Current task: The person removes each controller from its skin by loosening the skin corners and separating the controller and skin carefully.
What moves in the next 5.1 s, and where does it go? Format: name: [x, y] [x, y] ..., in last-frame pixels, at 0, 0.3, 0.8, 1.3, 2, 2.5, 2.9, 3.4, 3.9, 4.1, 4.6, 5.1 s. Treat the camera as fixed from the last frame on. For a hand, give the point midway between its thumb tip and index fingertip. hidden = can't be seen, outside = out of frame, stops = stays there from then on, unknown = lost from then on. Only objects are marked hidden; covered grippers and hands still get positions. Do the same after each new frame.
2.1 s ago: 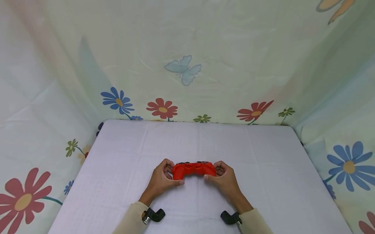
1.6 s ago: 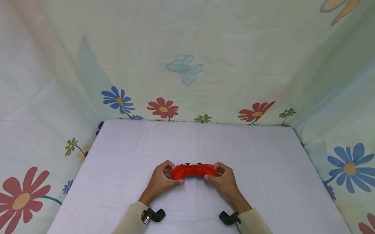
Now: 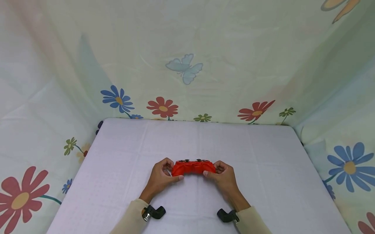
red game controller: [193, 162] [193, 163] [194, 162] [198, 155] stops
red silicone controller skin: [193, 169] [194, 169] [194, 170] [192, 173] [190, 181] [189, 181] [184, 181] [182, 182] [185, 178] stops
left hand: [187, 173] [187, 173] [188, 174] [187, 172] [188, 177] [184, 177] [183, 177] [183, 179] [183, 178] [180, 178] stops
right hand: [216, 171] [216, 171] [218, 172] [212, 176] [210, 179] [200, 173] [186, 174] [183, 171] [190, 165] [190, 164] [188, 166] [187, 170]

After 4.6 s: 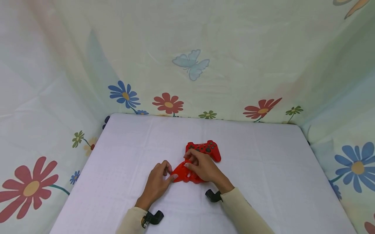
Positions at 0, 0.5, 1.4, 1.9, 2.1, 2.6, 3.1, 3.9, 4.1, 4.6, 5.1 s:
red silicone controller skin: [187, 173] [188, 175] [189, 175] [191, 173] [191, 172] [196, 172] [197, 173] [198, 174] [198, 175] stops
left hand: [183, 174] [184, 176] [184, 179] [183, 176] [187, 176] [207, 180] [215, 173] [216, 173] [216, 172] [214, 167] [213, 166]
right hand: [193, 162] [191, 166] [193, 166] [207, 167] [215, 171] [215, 173] [218, 174] [218, 177] [218, 178] [220, 182] [223, 186]

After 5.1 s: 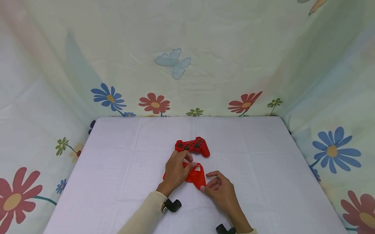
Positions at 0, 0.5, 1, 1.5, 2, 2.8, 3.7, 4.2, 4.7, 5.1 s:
red silicone controller skin: [190, 174] [185, 172] [186, 172] [185, 170] [176, 164] [140, 151] [131, 148] stops
left hand: [202, 162] [180, 163] [180, 167] [176, 165] [167, 162] [133, 149] [126, 145] [126, 145] [123, 143] [139, 140]
right hand: [212, 180] [212, 176] [209, 177] [209, 174] [201, 167] [164, 152] [152, 148] [152, 149] [154, 149] [164, 142]

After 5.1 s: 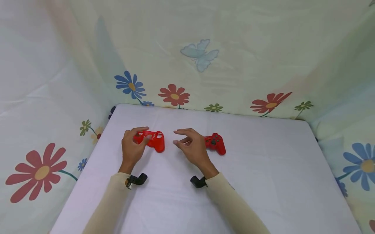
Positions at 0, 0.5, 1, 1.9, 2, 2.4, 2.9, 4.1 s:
red game controller: [209, 142] [209, 142] [208, 142] [208, 143] [208, 143] [213, 145] [223, 147] [225, 146]
left hand: [157, 131] [192, 134] [205, 141] [206, 141] [206, 141] [211, 142] [221, 143] [223, 143]
right hand: [182, 136] [213, 132] [222, 140] [223, 144] [224, 144] [228, 146] [238, 148] [241, 147]

